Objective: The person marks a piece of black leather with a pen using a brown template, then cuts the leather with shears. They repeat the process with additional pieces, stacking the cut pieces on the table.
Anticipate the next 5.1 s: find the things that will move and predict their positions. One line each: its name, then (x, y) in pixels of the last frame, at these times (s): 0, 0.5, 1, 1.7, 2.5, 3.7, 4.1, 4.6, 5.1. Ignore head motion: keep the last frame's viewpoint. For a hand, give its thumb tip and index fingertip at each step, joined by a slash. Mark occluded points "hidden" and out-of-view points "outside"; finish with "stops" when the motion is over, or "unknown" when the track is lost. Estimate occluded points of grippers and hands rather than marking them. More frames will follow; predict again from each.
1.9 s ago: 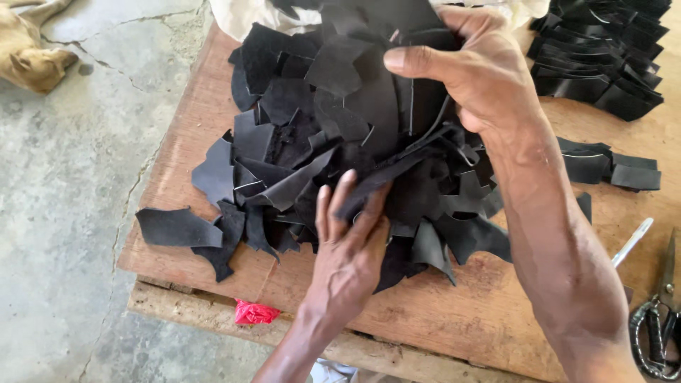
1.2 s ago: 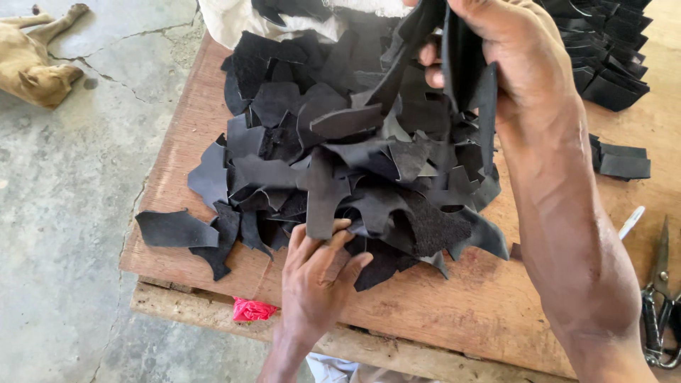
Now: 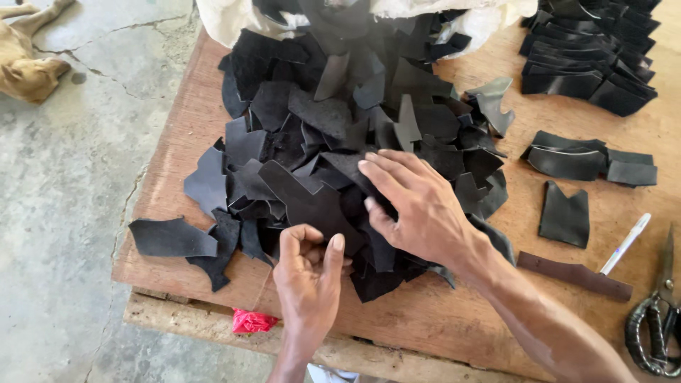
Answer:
heap of black leather scraps: (351, 149) (340, 154) (339, 158) (339, 158) (344, 161) (342, 160) (347, 159) (343, 158) (349, 154)
curved black leather strip: hidden hidden hidden hidden hidden (380, 243) (380, 243) (373, 246) (366, 243)
left hand: (339, 237)/(323, 236) (334, 239)/(325, 232) (353, 263)/(354, 253) (349, 260)/(350, 246) (370, 271)/(337, 250) (335, 246)/(330, 225) (332, 249)/(325, 226) (323, 265)/(323, 233) (315, 262)/(319, 230)
right hand: (370, 202)/(367, 163) (380, 151)/(391, 108) (351, 82)/(353, 62) (335, 118)/(320, 103) (400, 197)/(380, 179) (361, 86)/(367, 80) (337, 122)/(328, 120) (366, 97)/(364, 93) (367, 119)/(367, 113)

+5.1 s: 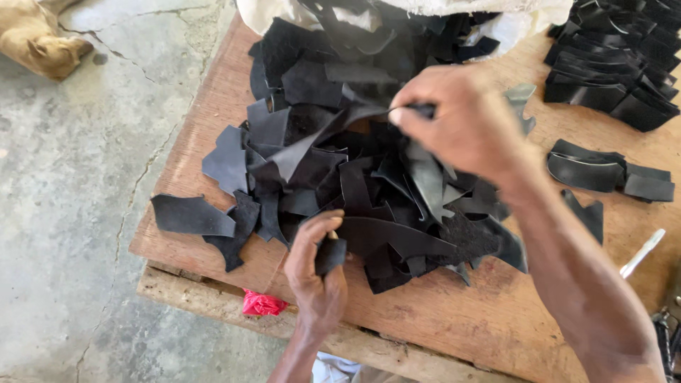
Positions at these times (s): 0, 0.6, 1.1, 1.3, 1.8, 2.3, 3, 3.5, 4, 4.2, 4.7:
long twisted black leather scrap: (340, 122) (472, 194) (513, 222) (504, 250) (468, 335) (411, 254) (442, 251) (468, 266) (477, 251) (466, 178) (368, 158)
curved black leather strip: (381, 236) (377, 207) (377, 207) (377, 207) (377, 207) (377, 207) (377, 207) (377, 207) (377, 207) hidden hidden
left hand: (329, 252)/(337, 219) (353, 206)/(328, 127) (488, 245)/(475, 244) (503, 277)/(501, 286) (464, 338)/(469, 331) (404, 293)/(417, 296) (422, 255)/(388, 188) (444, 269)/(434, 253) (460, 266)/(454, 256) (452, 201)/(450, 198) (377, 154)/(360, 120)
right hand: (394, 113)/(393, 107) (500, 157)/(487, 152) (532, 184)/(534, 177) (528, 204)/(532, 188) (592, 185)/(604, 179) (548, 248)/(553, 186) (475, 296)/(479, 273) (517, 274)/(517, 254) (505, 239)/(503, 218) (542, 186)/(531, 166) (485, 224)/(494, 195)

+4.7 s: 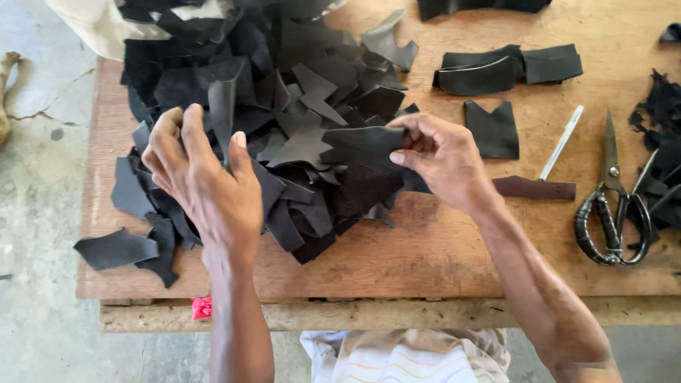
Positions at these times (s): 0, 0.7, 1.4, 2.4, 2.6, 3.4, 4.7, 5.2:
brown template strip: (530, 188) (530, 188) (527, 182) (456, 240) (453, 241) (483, 205) (475, 199) (513, 220)
small stack of cut black leather pieces: (508, 69) (508, 69) (508, 69) (508, 69) (508, 69) (508, 69) (508, 69) (520, 55)
small notched black leather scrap: (367, 147) (433, 241) (418, 235) (428, 240) (431, 237) (364, 182) hidden hidden
long twisted black leather scrap: (234, 138) (243, 165) (243, 165) (243, 165) (243, 165) (243, 165) hidden hidden
white ballpoint pen: (562, 143) (562, 143) (583, 147) (565, 160) stops
left hand: (243, 132)/(202, 106) (402, 248)/(418, 220) (452, 277)/(459, 226) (440, 311)/(460, 270) (451, 302)/(450, 260) (372, 228)/(372, 188) (235, 114)/(209, 86) (324, 99)/(292, 42)
right hand: (393, 160)/(391, 130) (458, 244)/(459, 222) (533, 200)/(530, 192) (475, 248)/(481, 235) (474, 247)/(483, 236) (494, 207)/(504, 185) (485, 209)/(478, 188) (554, 84)/(558, 46)

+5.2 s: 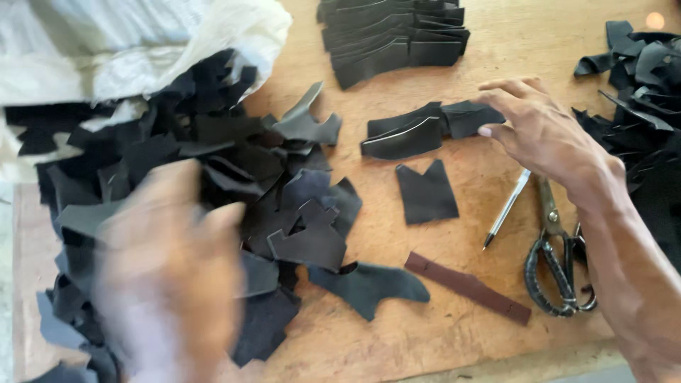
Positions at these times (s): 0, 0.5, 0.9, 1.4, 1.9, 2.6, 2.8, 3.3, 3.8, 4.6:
small stack of cut black leather pieces: (431, 128) (444, 124) (424, 72) (407, 66) (382, 77) stops
heap of black leather scraps: (197, 218) (197, 218) (197, 218) (197, 218) (197, 218) (186, 215) (193, 209) (177, 217) (189, 210) (220, 204)
left hand: (231, 218)/(180, 176) (407, 147)/(403, 113) (393, 72)/(410, 51) (398, 75)/(403, 17) (427, 258)/(447, 199) (137, 381)/outside (126, 354)/(41, 374) (127, 339)/(46, 342) (90, 293)/(35, 276) (199, 272)/(146, 237)
right hand: (480, 135)/(477, 98) (468, 140)/(467, 109) (438, 78)/(443, 56) (421, 64)/(419, 24) (384, 101)/(375, 70) outside/(155, 356) (210, 322)/(154, 282) (184, 186)/(174, 160) (207, 169)/(205, 154) (298, 126)/(290, 148)

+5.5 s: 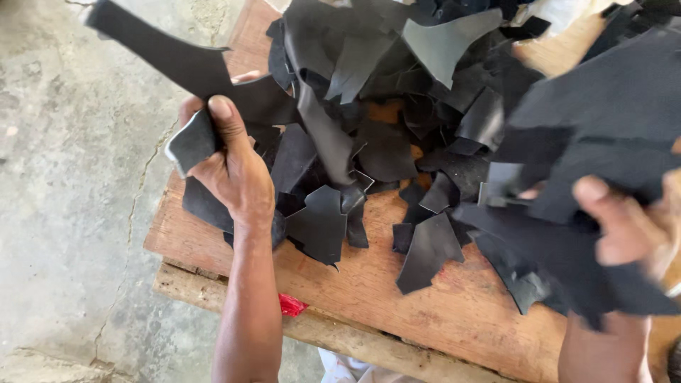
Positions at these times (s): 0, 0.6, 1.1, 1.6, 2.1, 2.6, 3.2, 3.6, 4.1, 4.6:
brown template strip: (616, 326) (616, 326) (616, 326) (616, 326) (616, 326) (613, 331) (676, 336) (566, 348) (550, 333) (548, 324)
heap of black leather scraps: (404, 144) (389, 159) stops
tapered black leather scrap: hidden hidden (378, 112) (498, 159) (602, 315) (567, 342) (554, 333) (548, 329) (542, 330) (542, 330)
long angular black leather scrap: (197, 74) (155, 89) (229, 116) (316, 76) (316, 76) hidden hidden hidden hidden hidden
left hand: (220, 103)/(234, 102) (167, 115)/(172, 99) (231, 108)/(227, 90) (364, 223)/(379, 139) (530, 309)/(574, 289) (513, 288)/(527, 260) (520, 322)/(534, 305) (479, 311)/(508, 269) (478, 335)/(507, 277) (476, 328)/(507, 281)
right hand: (568, 179)/(562, 169) (317, 175)/(273, 173) (406, 107)/(407, 98) (519, 160)/(513, 142) (635, 214)/(621, 206) (605, 361)/(636, 325) (677, 358)/(680, 340) (572, 375)/(577, 338) (581, 360)/(580, 329) (579, 353)/(578, 322)

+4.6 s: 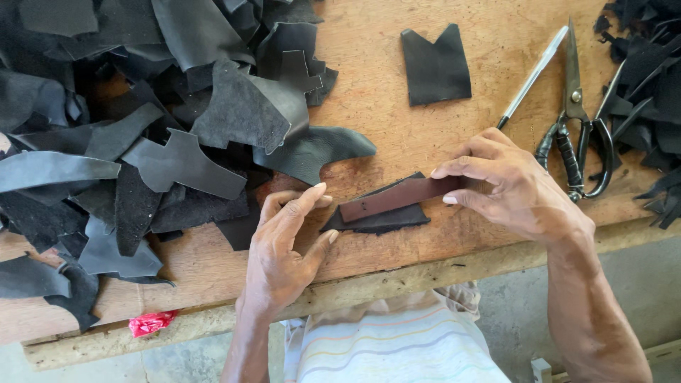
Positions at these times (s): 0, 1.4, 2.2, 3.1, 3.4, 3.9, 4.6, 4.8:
brown template strip: (402, 196) (395, 197) (397, 195) (475, 174) (474, 180) stops
heap of black leather scraps: (149, 133) (149, 133) (149, 133) (149, 133) (149, 133) (138, 114) (152, 108) (140, 112)
tapered black leather scrap: (381, 210) (378, 211) (379, 211) (370, 226) (331, 223) (324, 225) (321, 235) (300, 237)
left hand: (334, 238)/(321, 183) (334, 237)/(324, 188) (333, 238)/(324, 189) (339, 252)/(350, 217) (311, 247)/(305, 218) (305, 245)/(294, 222) (297, 257)/(291, 233) (276, 246)/(274, 233)
right hand: (449, 204)/(434, 176) (444, 199)/(427, 174) (445, 204)/(429, 176) (503, 181)/(502, 140) (351, 189)/(343, 177) (135, 163)/(108, 145) (238, 100)/(252, 52) (217, 160)/(167, 107)

